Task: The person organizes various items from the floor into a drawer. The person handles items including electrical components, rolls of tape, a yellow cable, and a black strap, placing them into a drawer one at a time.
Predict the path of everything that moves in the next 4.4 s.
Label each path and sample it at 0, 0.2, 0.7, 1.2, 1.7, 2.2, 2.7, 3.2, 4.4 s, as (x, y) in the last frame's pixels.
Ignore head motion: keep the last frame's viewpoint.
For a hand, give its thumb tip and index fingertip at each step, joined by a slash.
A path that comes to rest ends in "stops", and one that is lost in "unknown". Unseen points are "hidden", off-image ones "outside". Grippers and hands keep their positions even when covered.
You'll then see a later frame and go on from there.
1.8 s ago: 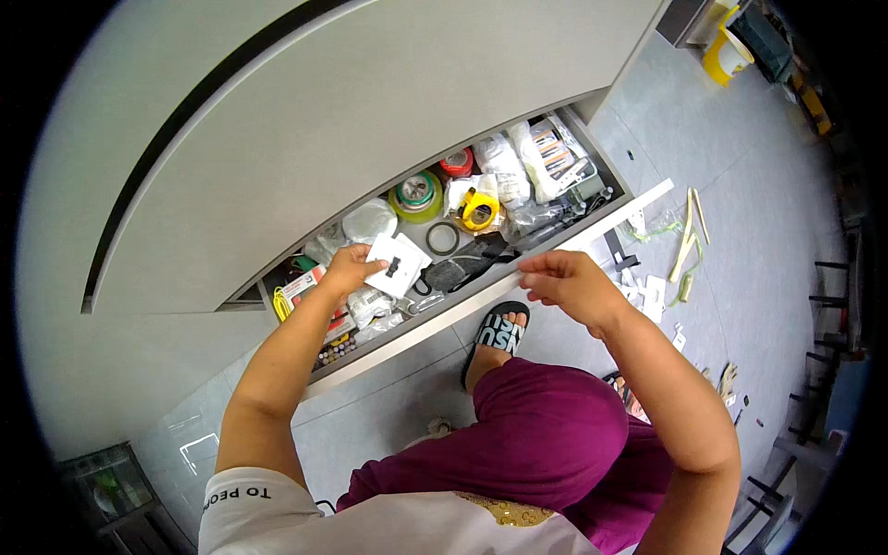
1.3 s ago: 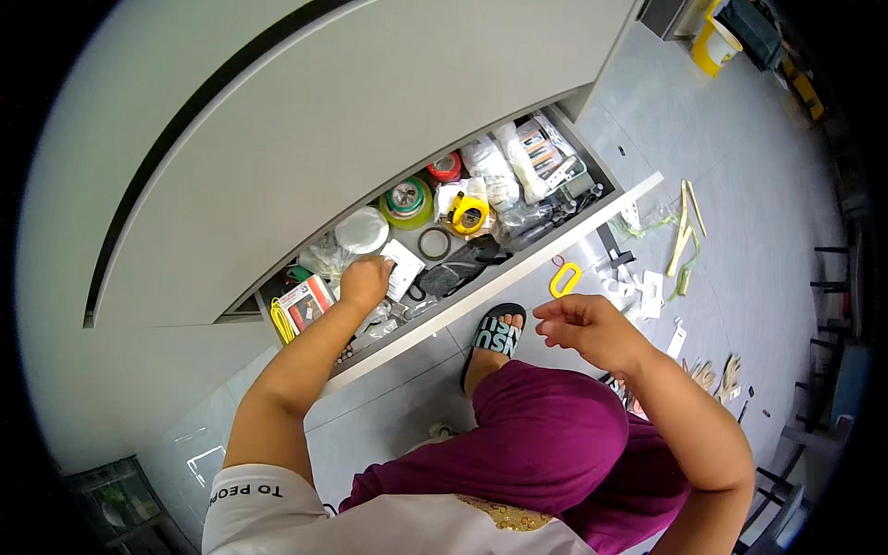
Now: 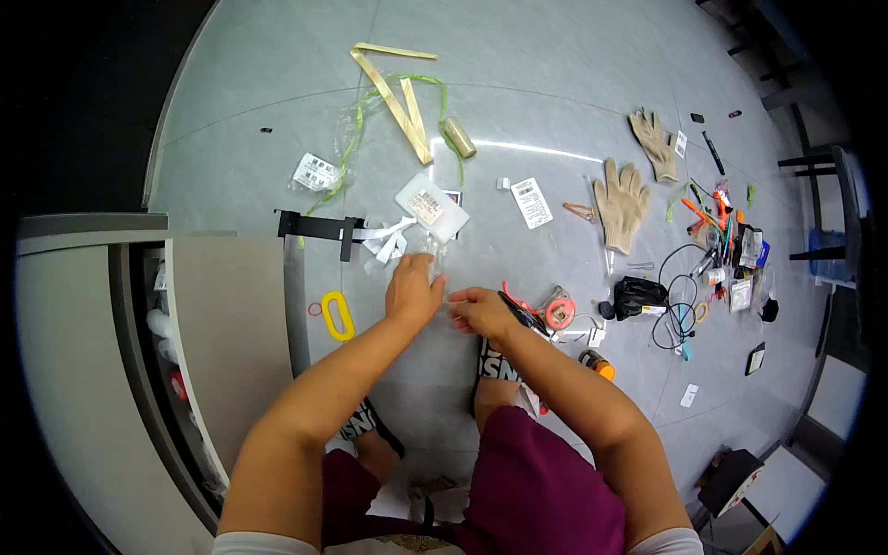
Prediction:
clear bag of small white parts: (436, 258) (443, 272) (451, 305) stops
white rectangular foam packet: (431, 207) (431, 207) (430, 199) (508, 246) (616, 213) stops
small printed blister card: hidden hidden hidden (459, 222) (464, 221) (466, 229) (460, 261) (132, 392) hidden
left hand: (440, 281)/(427, 262) (450, 286)/(436, 269) (440, 238)/(429, 218) (477, 271)/(477, 270) (456, 249)/(445, 223) (459, 249)/(452, 228) (435, 261)/(434, 254) (150, 391)/(149, 385) (240, 320)/(246, 310)
right hand: (451, 305)/(449, 300) (486, 276)/(484, 273) (504, 279)/(500, 276) (515, 252)/(509, 262) (546, 262)/(547, 259) (528, 269)/(532, 260) (504, 260)/(501, 254) (357, 317)/(327, 291) (451, 351)/(451, 309)

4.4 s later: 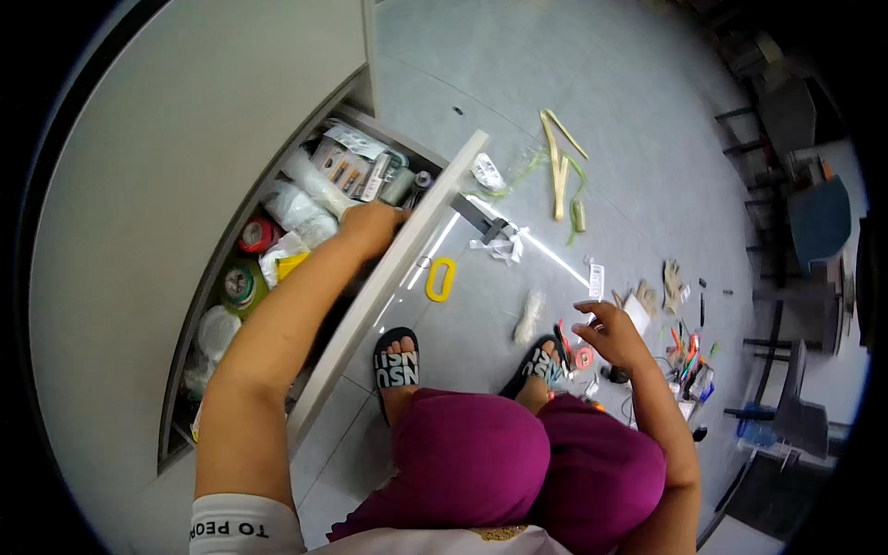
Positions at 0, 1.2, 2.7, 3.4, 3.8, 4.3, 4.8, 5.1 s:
small jar with orange lid: hidden (636, 540) (582, 408) (572, 383) (596, 456) (575, 446) (510, 406) (528, 402)
clear bag of orange and black parts: hidden hidden hidden (599, 385) (635, 433) (616, 420) (531, 382) (546, 378)
white tissue sheet: hidden hidden (533, 419) (533, 419) (533, 419) (533, 419) (517, 403) (565, 419)
left hand: (398, 226)/(398, 224) (634, 524)/(643, 506) (578, 391)/(567, 391) (582, 366)/(578, 369) (647, 412)/(613, 422) (617, 410)/(596, 412) (526, 370)/(518, 377) (538, 367)/(537, 373)
right hand: (577, 330)/(579, 309) (582, 546)/(582, 540) (571, 418)/(584, 396) (588, 391)/(598, 379) (613, 433)/(652, 394) (582, 421)/(589, 413) (517, 413)/(521, 408) (557, 413)/(565, 413)

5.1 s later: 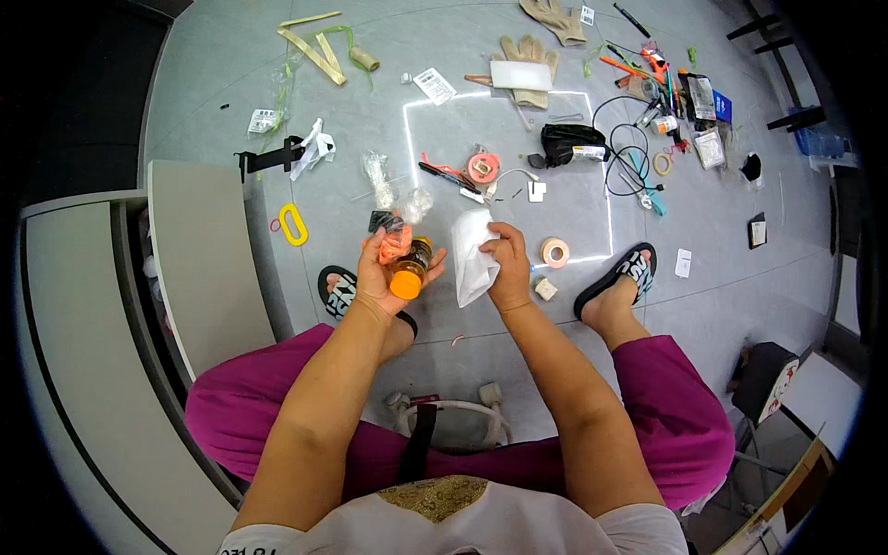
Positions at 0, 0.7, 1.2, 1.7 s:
small jar with orange lid: (411, 269) (390, 266) (317, 351) (306, 420)
clear bag of orange and black parts: (393, 233) (366, 218) (265, 301) (248, 378)
white tissue sheet: (473, 257) (435, 262) (404, 347) (425, 470)
left hand: (382, 227)/(409, 229) (356, 214)/(377, 209) (233, 300)/(292, 283) (216, 389)/(293, 357)
right hand: (481, 252)/(485, 246) (494, 244)/(498, 214) (440, 270)/(414, 271) (492, 389)/(479, 380)

